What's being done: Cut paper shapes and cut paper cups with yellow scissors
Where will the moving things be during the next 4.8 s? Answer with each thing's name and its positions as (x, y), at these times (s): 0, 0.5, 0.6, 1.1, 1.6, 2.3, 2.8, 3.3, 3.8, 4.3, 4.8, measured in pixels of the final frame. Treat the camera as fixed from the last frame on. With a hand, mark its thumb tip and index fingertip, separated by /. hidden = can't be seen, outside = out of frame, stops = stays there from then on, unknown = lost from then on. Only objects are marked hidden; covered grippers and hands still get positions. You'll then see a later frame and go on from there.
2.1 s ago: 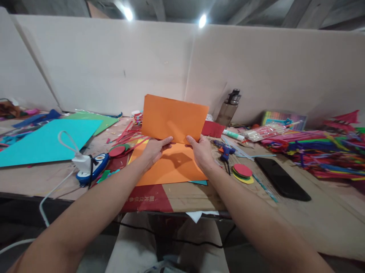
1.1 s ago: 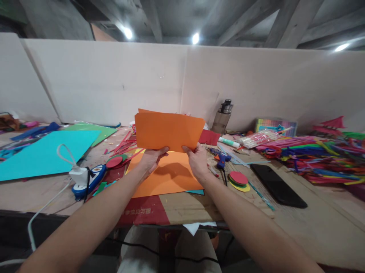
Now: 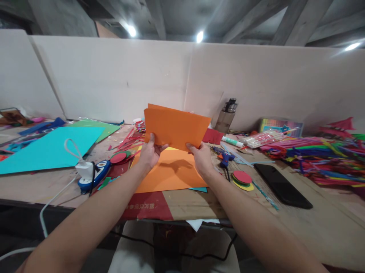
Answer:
folded orange paper sheet: (176, 129) (173, 129) (173, 130) (170, 129) (172, 127) (172, 128) (171, 138) (172, 143) (172, 134) (164, 129) (169, 131)
left hand: (155, 131)/(157, 130) (174, 144)/(171, 139) (175, 145)/(173, 140) (174, 144)/(171, 142) (170, 140)/(168, 139) (169, 139)/(166, 137) (170, 147)/(169, 146) (173, 151)/(171, 149) (175, 149)/(174, 148) (172, 142)/(169, 142) (176, 145)/(171, 146)
right hand: (187, 144)/(189, 142) (185, 144)/(187, 142) (185, 145)/(187, 143) (183, 145)/(185, 142) (183, 145)/(185, 141) (183, 145)/(185, 144) (181, 153)/(183, 150) (182, 153)/(185, 150) (183, 148)/(185, 145) (176, 148)/(177, 146) (176, 148)/(179, 149)

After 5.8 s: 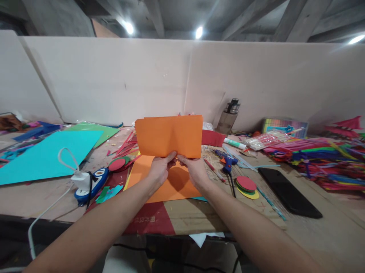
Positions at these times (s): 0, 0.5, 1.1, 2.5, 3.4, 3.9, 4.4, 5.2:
folded orange paper sheet: (169, 136) (169, 137) (157, 133) (179, 135) (177, 135) (183, 133) (181, 134) (178, 158)
left hand: (176, 152)/(173, 153) (176, 152)/(172, 153) (166, 146)/(162, 148) (167, 146)/(164, 147) (176, 147)/(175, 149) (155, 138)/(155, 143) (166, 144)/(166, 147) (150, 141)/(146, 138)
right hand: (177, 156)/(182, 155) (177, 155)/(180, 156) (188, 147)/(187, 149) (185, 151)/(186, 152) (182, 152)/(185, 151) (186, 151)/(189, 151) (187, 150)/(188, 151) (189, 161)/(195, 161)

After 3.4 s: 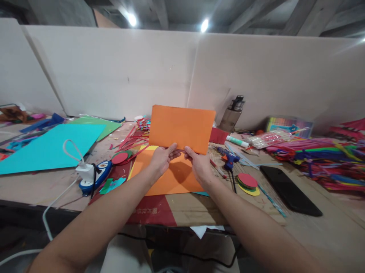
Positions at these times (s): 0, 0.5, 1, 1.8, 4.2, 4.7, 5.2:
folded orange paper sheet: (181, 130) (188, 128) (186, 129) (182, 152) (176, 159) stops
stack of red and green paper circles: (121, 158) (121, 158) (121, 158) (121, 158) (127, 125) (137, 121) (162, 110)
left hand: (179, 143)/(178, 145) (158, 133)/(158, 138) (169, 139)/(169, 142) (154, 136)/(150, 132) unknown
right hand: (186, 147)/(188, 147) (189, 146)/(192, 146) (190, 146)/(191, 147) (192, 157)/(198, 157) (127, 125)/(127, 122) (137, 121)/(138, 118) (163, 111)/(166, 107)

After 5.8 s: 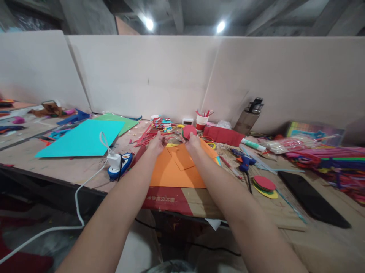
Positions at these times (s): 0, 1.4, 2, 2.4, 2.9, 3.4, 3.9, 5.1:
left hand: (159, 131)/(163, 133) (190, 143)/(188, 139) (186, 137)/(183, 138) (185, 135)/(184, 136) (189, 141)/(184, 136) (185, 140)/(177, 138) (189, 142)/(182, 136) (186, 136)/(184, 136)

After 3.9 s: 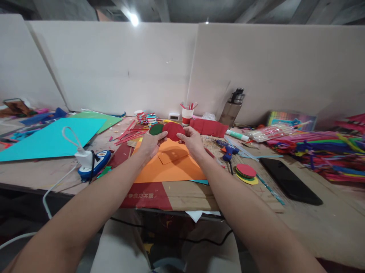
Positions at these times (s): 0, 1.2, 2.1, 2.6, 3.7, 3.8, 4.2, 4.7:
stack of red and green paper circles: (169, 130) (172, 130) (175, 133) (168, 138) (167, 137) (168, 138) (168, 139) (165, 136)
small red paper rectangle: hidden hidden hidden hidden (210, 127) (210, 127) (212, 125) (192, 123)
left hand: (169, 132)/(163, 128) (166, 127)/(165, 127) (164, 124)/(172, 129) (173, 135)/(172, 132) (172, 135)/(172, 134) (173, 136)/(172, 134) (171, 137)/(173, 135) (171, 135)/(168, 131)
right hand: (176, 133)/(179, 132) (182, 132)/(182, 129) (178, 134)/(177, 130) (167, 144)/(167, 125) (211, 130)/(211, 126) (212, 129)/(211, 124) (216, 129)/(211, 129) (197, 122)/(195, 123)

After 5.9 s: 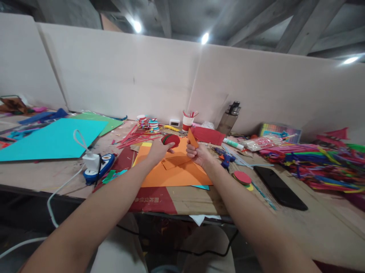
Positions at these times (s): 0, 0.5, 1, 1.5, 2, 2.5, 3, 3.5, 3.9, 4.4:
small red paper rectangle: (193, 139) (191, 141) (184, 141) stops
left hand: (177, 143)/(174, 137) (176, 145)/(178, 139) (179, 143)/(176, 139) (179, 142)/(174, 138) (174, 137)/(170, 134) (173, 136)/(169, 134) (177, 139)/(173, 134) stops

